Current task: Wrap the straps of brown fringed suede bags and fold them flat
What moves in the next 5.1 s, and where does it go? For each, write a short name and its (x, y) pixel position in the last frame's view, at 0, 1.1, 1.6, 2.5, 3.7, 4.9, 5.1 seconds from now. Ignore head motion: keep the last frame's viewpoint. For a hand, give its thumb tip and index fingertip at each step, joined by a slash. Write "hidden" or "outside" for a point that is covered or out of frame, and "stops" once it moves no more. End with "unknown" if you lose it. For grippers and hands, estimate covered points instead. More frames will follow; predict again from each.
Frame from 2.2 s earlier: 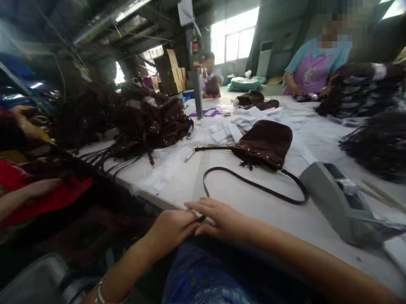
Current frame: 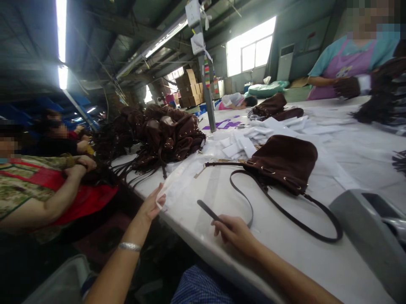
brown fringed suede bag with strap: (284, 164) (268, 171) (267, 176) (275, 175) (265, 180) (251, 183) (253, 184)
long translucent plastic sleeve: (173, 184) (139, 250) (162, 223) (177, 231) (154, 235) (137, 266) (167, 267)
left hand: (165, 185)/(165, 186) outside (167, 218)/(166, 214) (184, 225)/(183, 224) (170, 236)/(173, 231) (136, 265)/(135, 248) (171, 271)/(174, 271)
right hand: (215, 222)/(215, 233) (205, 235)/(205, 243) (200, 259)/(199, 263) (207, 240)/(202, 246) (199, 245)/(187, 216) (196, 251)/(199, 264) (189, 259)/(188, 265)

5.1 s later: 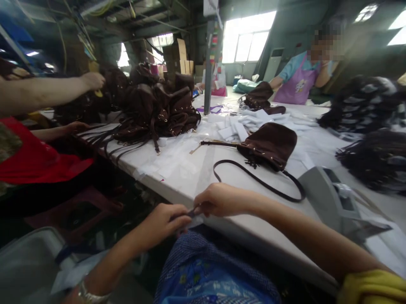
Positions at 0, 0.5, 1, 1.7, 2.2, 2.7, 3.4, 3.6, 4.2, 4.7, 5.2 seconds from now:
brown fringed suede bag with strap: (271, 147) (271, 146) (274, 145) (274, 146) (276, 146) (279, 146) (279, 147) (276, 149) (272, 159) (270, 163) (279, 159)
long translucent plastic sleeve: (183, 216) (168, 223) (186, 213) (178, 217) (182, 211) (198, 211) (203, 210) (192, 211) (204, 205) (217, 201) (215, 190)
left hand: (188, 219)/(188, 220) (184, 212)/(185, 217) (206, 194)/(200, 189) (192, 204)/(185, 219) (187, 208)/(178, 218) (202, 209)/(195, 222) (213, 208)/(202, 219) (204, 206)/(193, 217) (216, 199)/(205, 208) (223, 199)/(211, 208) (219, 185)/(213, 194)
right hand: (205, 209)/(203, 214) (213, 196)/(214, 202) (205, 207)/(206, 204) (216, 198)/(216, 202) (226, 198)/(223, 198) (220, 211)/(214, 210) (221, 213)/(219, 213) (233, 205)/(232, 206) (232, 196)/(220, 189) (234, 192)/(222, 182) (234, 183)/(237, 187)

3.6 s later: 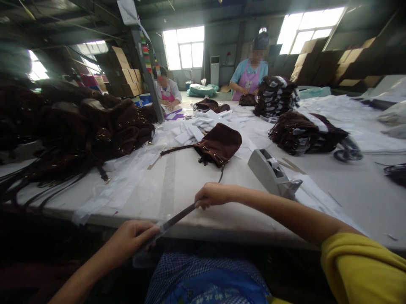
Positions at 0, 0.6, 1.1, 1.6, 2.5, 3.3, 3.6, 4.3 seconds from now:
brown fringed suede bag with strap: (219, 145) (219, 154) (219, 158) (222, 154) (216, 161) (217, 159) (216, 160) (220, 148)
long translucent plastic sleeve: (152, 238) (165, 224) (180, 213) (172, 205) (173, 197) (185, 191) (179, 188) (162, 218)
left hand: (164, 226)/(156, 244) (176, 212)/(168, 227) (184, 209)/(175, 223) (175, 198)/(173, 208) (173, 194)/(171, 204) (187, 189)/(186, 197) (186, 187)/(183, 189) (145, 234)/(141, 248)
right hand: (195, 211)/(196, 213) (194, 202)/(182, 198) (196, 196)/(183, 191) (190, 190)/(194, 192) (192, 193)/(191, 190) (192, 190)/(185, 186) (186, 188)/(180, 184) (205, 176)/(198, 177)

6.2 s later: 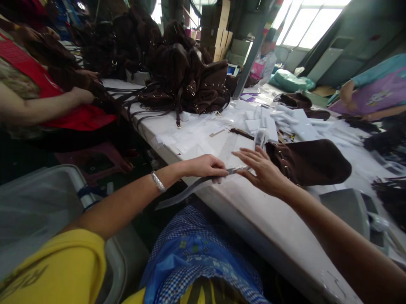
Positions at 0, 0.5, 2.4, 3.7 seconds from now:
brown fringed suede bag with strap: (311, 162) (312, 161) (338, 153) (344, 158)
long translucent plastic sleeve: (222, 174) (245, 181) (204, 168) (283, 194)
left hand: (230, 176)/(222, 181) (213, 181)/(208, 185) (144, 157)/(155, 160) (206, 149)/(200, 150)
right hand: (242, 169)/(237, 159) (262, 181)/(257, 172) (305, 175)/(302, 181) (244, 189)/(238, 184)

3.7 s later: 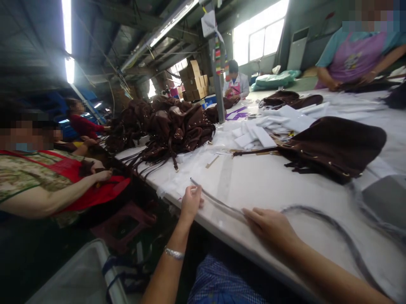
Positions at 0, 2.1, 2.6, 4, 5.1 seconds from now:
brown fringed suede bag with strap: (336, 148) (305, 146) (305, 146) (318, 146) (317, 147)
long translucent plastic sleeve: (298, 211) (218, 209) (213, 212) (263, 288) outside
left hand: (199, 186)/(196, 187) (171, 184)/(163, 178) (164, 178)/(163, 177) (233, 183)/(234, 179) (237, 190)/(238, 188)
right hand: (251, 217)/(243, 213) (258, 217)/(249, 213) (258, 222)/(242, 223) (244, 192)/(244, 191) (246, 193)/(246, 192)

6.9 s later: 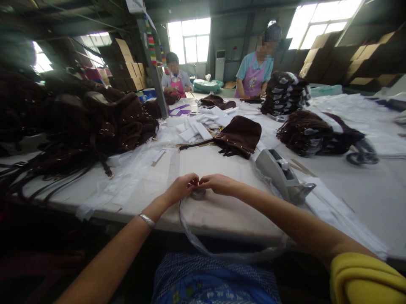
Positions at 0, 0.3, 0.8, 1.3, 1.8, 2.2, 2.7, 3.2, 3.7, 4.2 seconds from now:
long translucent plastic sleeve: (225, 256) (226, 255) (226, 247) (218, 232) (218, 216) (217, 214) (214, 207) (210, 200) (208, 199) (204, 194)
left hand: (196, 187)/(198, 184) (195, 186)/(196, 184) (193, 189)/(196, 185) (197, 190)/(197, 188) (201, 187)/(200, 187) (201, 189)/(201, 190) (203, 187)/(201, 190) (206, 184)/(206, 185) (203, 188)/(209, 185) (200, 189)/(200, 186)
right hand: (211, 187)/(197, 191) (206, 189)/(199, 192) (201, 199)/(198, 195) (198, 200)/(203, 199) (204, 196)/(208, 195) (213, 198)/(206, 193) (204, 198)/(208, 196) (213, 199)/(215, 197) (215, 200)/(213, 197) (199, 202)/(202, 201)

